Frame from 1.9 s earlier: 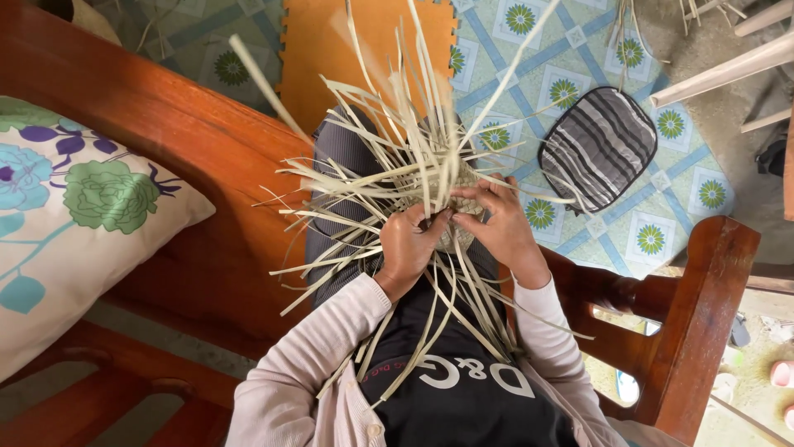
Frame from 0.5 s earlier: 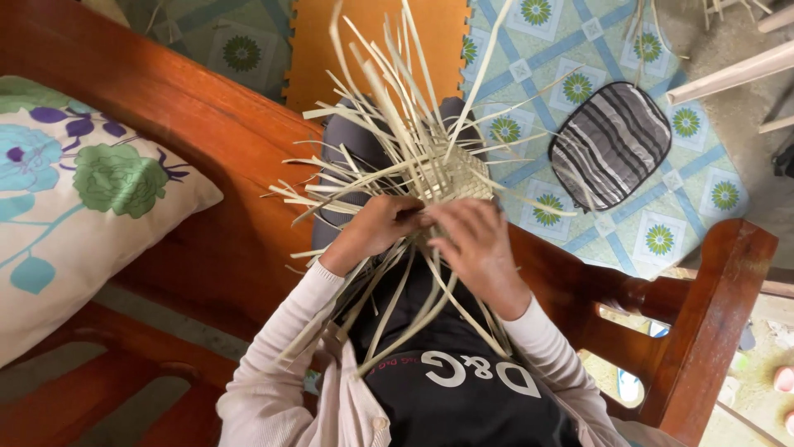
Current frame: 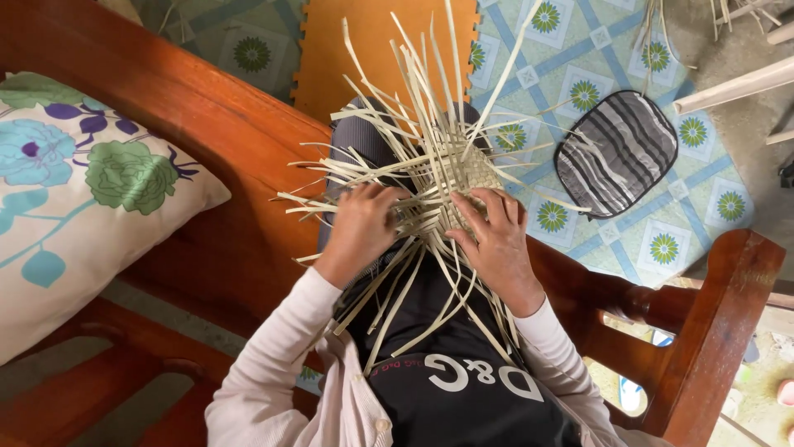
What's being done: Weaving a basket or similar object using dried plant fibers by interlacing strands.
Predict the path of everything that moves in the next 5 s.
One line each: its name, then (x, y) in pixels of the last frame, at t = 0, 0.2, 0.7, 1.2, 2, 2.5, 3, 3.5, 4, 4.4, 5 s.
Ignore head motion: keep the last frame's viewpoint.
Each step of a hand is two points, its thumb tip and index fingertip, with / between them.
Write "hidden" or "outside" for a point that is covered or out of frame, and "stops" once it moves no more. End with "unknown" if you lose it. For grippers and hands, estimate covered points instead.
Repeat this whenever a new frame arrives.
partly woven straw basket: (452, 189) (452, 187) (462, 191) (467, 188) (464, 189) (462, 192) (459, 193) (459, 189) (444, 181) stops
left hand: (393, 206)/(406, 202) (445, 203)/(434, 202) (450, 216)/(448, 219) (454, 214)/(452, 213) (460, 208)/(458, 206) (464, 218)/(457, 213) (467, 218)/(455, 232) (466, 208)/(458, 223) (435, 169)/(437, 175) (420, 175)/(427, 174) (423, 175)/(409, 194)
right hand: (446, 231)/(452, 195) (450, 235)/(450, 201) (459, 219)/(457, 216) (453, 200)/(474, 206) (457, 205)/(469, 203) (456, 201)/(469, 200) (465, 203)/(466, 205) (466, 227)/(471, 224) (470, 218)/(495, 171) (446, 218)/(488, 169) (509, 209)/(502, 197)

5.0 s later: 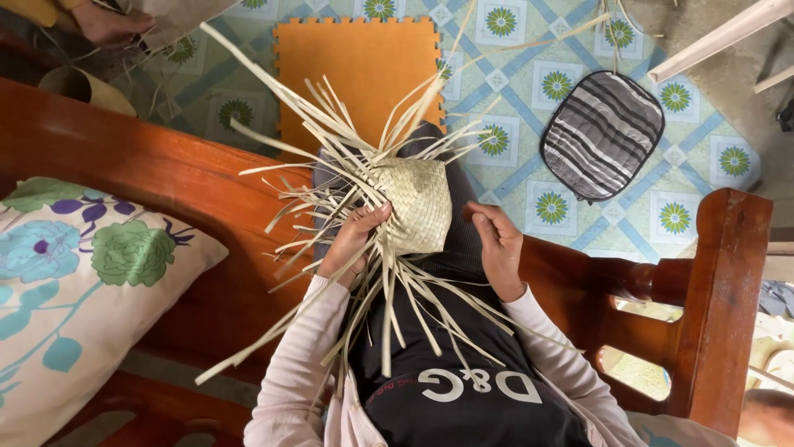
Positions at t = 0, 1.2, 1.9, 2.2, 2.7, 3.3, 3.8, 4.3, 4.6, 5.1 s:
partly woven straw basket: (407, 204) (373, 196) (374, 203) (379, 202) (405, 188) (416, 207) (410, 209) (428, 208) stops
left hand: (389, 197)/(381, 218) (345, 193)/(359, 189) (353, 208)/(366, 202) (358, 201)/(376, 197) (402, 193)/(410, 198) (426, 213)/(419, 234) (409, 215)/(415, 232) (434, 220)/(429, 221) (448, 217)/(445, 236) (438, 227)/(434, 222)
right hand: (477, 213)/(468, 203) (386, 212)/(393, 155) (371, 223)/(375, 174) (379, 226)/(382, 179) (446, 225)/(455, 192) (439, 224)/(455, 190) (489, 205)/(478, 184) (438, 231)/(435, 214) (438, 231)/(434, 213) (435, 257)/(439, 256)

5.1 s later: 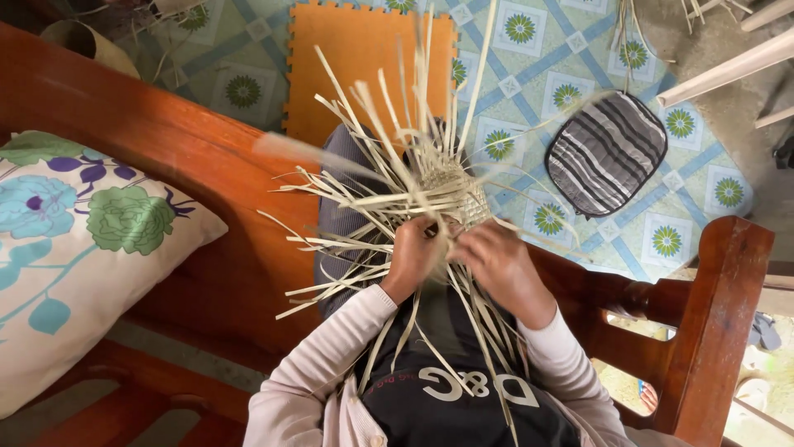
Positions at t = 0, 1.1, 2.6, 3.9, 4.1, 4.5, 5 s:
left hand: (452, 225)/(447, 220) (433, 234)/(427, 229) (433, 238)/(434, 237) (440, 230)/(439, 242) (447, 235)/(441, 235) (441, 225)/(436, 241) (446, 226)/(441, 232)
right hand: (449, 254)/(454, 253) (446, 245)/(446, 224) (437, 224)/(451, 230) (479, 224)/(455, 235) (457, 219)/(456, 224) (458, 231)/(459, 238) (463, 227)/(451, 232)

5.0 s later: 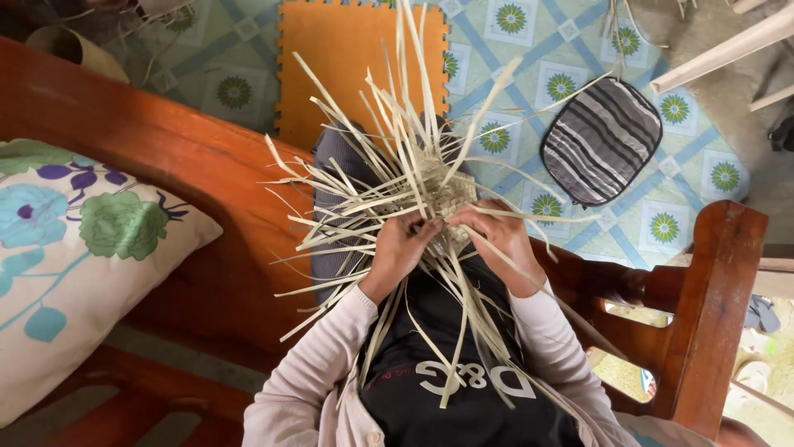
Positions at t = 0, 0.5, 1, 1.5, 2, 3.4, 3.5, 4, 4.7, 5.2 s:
left hand: (440, 221)/(435, 226) (446, 223)/(442, 233) (443, 227)/(437, 225) (436, 220)/(429, 239) (445, 233)/(436, 242) (425, 236)/(426, 235) (430, 242)/(432, 239) (430, 237)/(437, 232) (435, 243)/(439, 237) (449, 240)/(448, 238)
right hand: (456, 220)/(444, 226) (447, 214)/(449, 209) (448, 228)/(446, 217) (415, 279)/(403, 281) (400, 282)/(399, 285) (443, 240)/(423, 232) (440, 230)/(428, 221) (444, 248)/(437, 254) (433, 238)/(445, 234) (442, 222)/(443, 221)

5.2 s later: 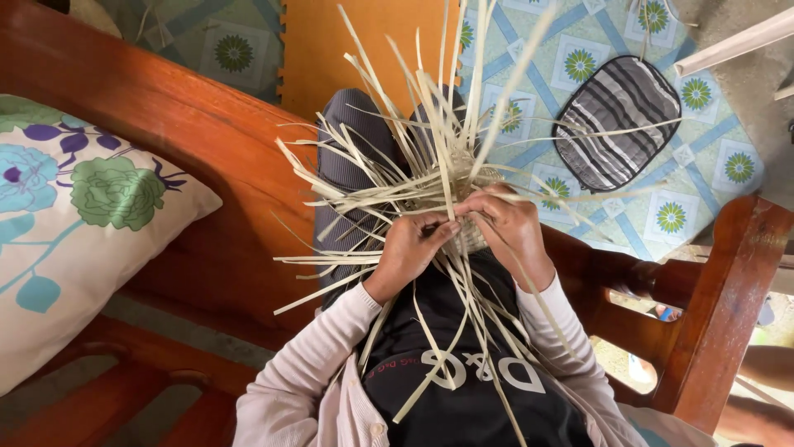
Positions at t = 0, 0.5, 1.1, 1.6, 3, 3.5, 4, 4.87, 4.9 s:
left hand: (463, 223)/(461, 220) (462, 213)/(457, 223) (475, 220)/(466, 214) (463, 220)/(459, 205) (452, 218)/(440, 213) (454, 214)/(453, 214) (450, 212)/(451, 215) (464, 201)/(461, 211) (461, 203)/(459, 213)
right hand: (457, 204)/(460, 202) (458, 237)/(468, 236) (463, 228)/(462, 202) (464, 230)/(465, 227) (470, 226)/(462, 221) (483, 226)/(472, 221) (480, 204)/(479, 207) (508, 268)/(493, 271) (495, 255)/(479, 256)

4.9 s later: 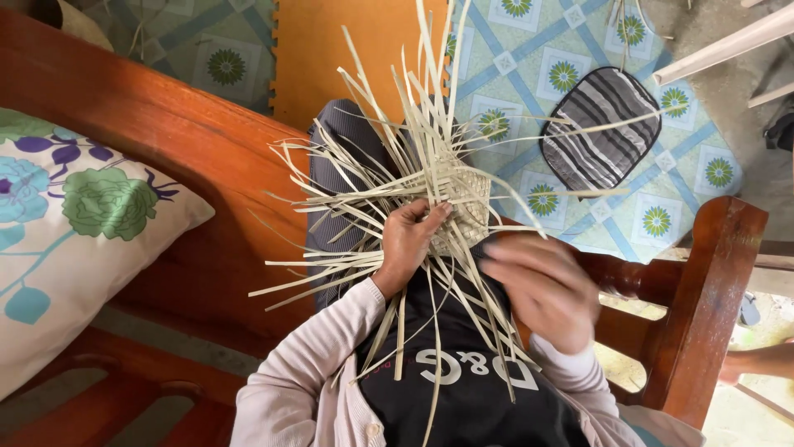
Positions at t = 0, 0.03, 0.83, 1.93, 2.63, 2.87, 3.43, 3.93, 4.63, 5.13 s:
left hand: (454, 205)/(451, 216) (451, 207)/(449, 217) (442, 221)/(440, 225) (445, 226)/(450, 220) (448, 226)/(451, 224) (444, 219)/(448, 227) (456, 221)/(454, 227) (454, 214)/(455, 221) (441, 235)/(441, 234) (441, 219)/(442, 216)
right hand: (497, 267)/(482, 270) (484, 255)/(468, 255) (452, 219)/(454, 214) (451, 221)/(463, 221) (459, 223)/(460, 223) (458, 237)/(460, 243) (455, 212)/(468, 213) (458, 211)/(463, 219) (462, 219)/(448, 206) (452, 228)/(446, 221)

